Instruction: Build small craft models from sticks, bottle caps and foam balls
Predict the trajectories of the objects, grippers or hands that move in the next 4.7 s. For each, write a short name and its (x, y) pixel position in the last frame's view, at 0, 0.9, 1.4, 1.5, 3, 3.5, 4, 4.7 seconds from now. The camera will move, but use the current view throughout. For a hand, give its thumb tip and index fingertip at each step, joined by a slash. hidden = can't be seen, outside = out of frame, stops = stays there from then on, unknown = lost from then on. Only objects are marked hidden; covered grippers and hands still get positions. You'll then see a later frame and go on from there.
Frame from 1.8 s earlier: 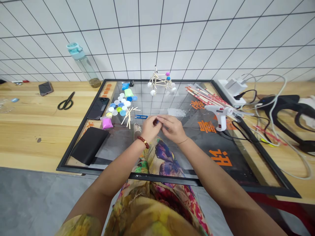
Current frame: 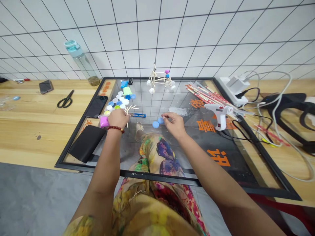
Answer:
white hot glue gun: (219, 113) (219, 113) (219, 113) (219, 113) (219, 113) (219, 113) (210, 115) (196, 120)
blue bottle cap: (161, 121) (161, 121) (161, 121) (161, 121) (162, 118) (164, 119) (166, 120) (164, 112)
left hand: (129, 115)/(125, 117) (126, 116)/(125, 117) (125, 111)/(127, 110) (129, 110)/(131, 108) (160, 119)/(157, 120) (151, 120)/(151, 118) (169, 123)/(166, 115) (167, 116)/(163, 110)
right hand: (164, 117)/(161, 117) (165, 117)/(161, 116) (162, 125)/(157, 116) (162, 126)/(156, 117) (161, 120)/(159, 115) (177, 119)/(175, 114) unknown

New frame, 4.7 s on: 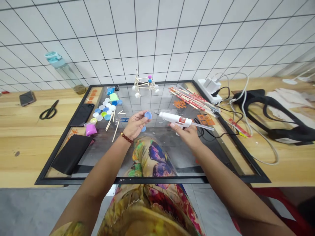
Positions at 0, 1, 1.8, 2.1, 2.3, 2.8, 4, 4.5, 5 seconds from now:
white hot glue gun: (176, 120) (172, 124) stops
right hand: (170, 124)/(169, 124) (167, 129)/(168, 132) (167, 129)/(168, 130) (168, 128)/(167, 126) (168, 129)/(167, 126) (168, 129)/(168, 125) (168, 129)/(167, 124) (168, 130)/(167, 127) (167, 131)/(165, 125)

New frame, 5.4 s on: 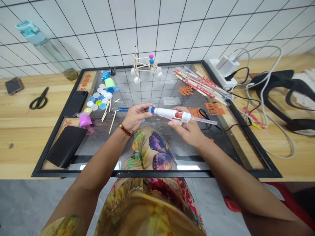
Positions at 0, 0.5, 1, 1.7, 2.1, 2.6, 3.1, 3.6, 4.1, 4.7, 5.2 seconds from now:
white hot glue gun: (173, 115) (177, 113) (199, 98) (212, 98) (209, 100) (204, 103) stops
blue bottle cap: (152, 109) (152, 108) (149, 105) (130, 94) (123, 92) (113, 101) (127, 108) (132, 111) (133, 112) (134, 113) (135, 115)
short wooden stick: hidden hidden hidden (133, 115) (133, 115) (133, 115) (136, 108) (137, 109) (136, 111) (137, 113) (138, 115)
left hand: (154, 116)/(152, 105) (153, 112)/(153, 104) (149, 108)/(148, 99) (130, 95)/(127, 90) (124, 94)/(120, 87) (115, 103)/(113, 98) (128, 113)/(128, 104) (132, 115)/(133, 107) (133, 116)/(134, 107) (134, 117)/(135, 108) (135, 119)/(135, 111)
right hand: (169, 122)/(167, 113) (173, 120)/(174, 104) (191, 104)/(198, 91) (202, 100)/(201, 100) unknown

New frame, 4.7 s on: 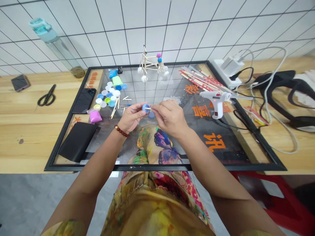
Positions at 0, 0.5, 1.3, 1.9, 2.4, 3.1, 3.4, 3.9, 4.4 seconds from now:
short wooden stick: (149, 109) (150, 110) (146, 109) (145, 109) (144, 113) stops
left hand: (147, 112)/(146, 104) (148, 115)/(147, 107) (153, 117)/(148, 106) stops
right hand: (154, 111)/(150, 109) (155, 111)/(150, 110) (153, 112)/(149, 109) (152, 110)/(152, 111) (154, 112)/(149, 114) (154, 112)/(150, 113) (153, 111)/(152, 114) stops

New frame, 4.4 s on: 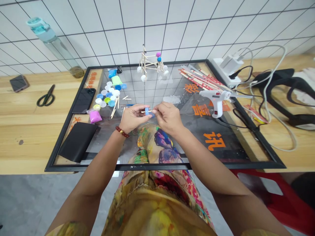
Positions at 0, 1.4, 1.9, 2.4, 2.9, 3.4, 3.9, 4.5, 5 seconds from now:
white hot glue gun: (216, 98) (216, 98) (216, 98) (221, 93) (196, 107) (201, 105) (192, 110) stops
blue bottle cap: (147, 111) hidden (139, 111) stops
blue bottle cap: hidden (165, 106) (171, 103) (171, 109) (160, 103) (167, 109) (161, 105) stops
left hand: (153, 117)/(151, 108) (165, 117)/(165, 102) (177, 110)/(173, 99) (172, 111)/(171, 105) (162, 104)/(162, 100) (169, 110)/(168, 106) (163, 106)/(163, 102) (166, 108)/(164, 102) (166, 108)/(164, 103)
right hand: (153, 110)/(152, 113) (165, 109)/(165, 106) unknown

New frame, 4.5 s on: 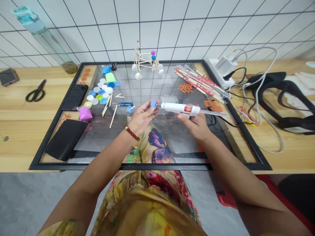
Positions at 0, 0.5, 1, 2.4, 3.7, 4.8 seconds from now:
white hot glue gun: (181, 109) (181, 108) (181, 107) (180, 108) (183, 108) (206, 96)
blue bottle cap: (154, 104) (154, 104) (154, 104) (153, 105) (156, 105) (139, 91)
left hand: (157, 107)/(155, 101) (157, 108)/(155, 102) (157, 108)/(155, 102) (157, 109)/(154, 103) (160, 110)/(155, 103) (144, 95)/(139, 92)
right hand: (178, 115)/(175, 116) (178, 113)/(178, 115) (178, 113)/(175, 113) (174, 115)/(172, 115) (181, 111)/(177, 115) (205, 99)/(199, 98)

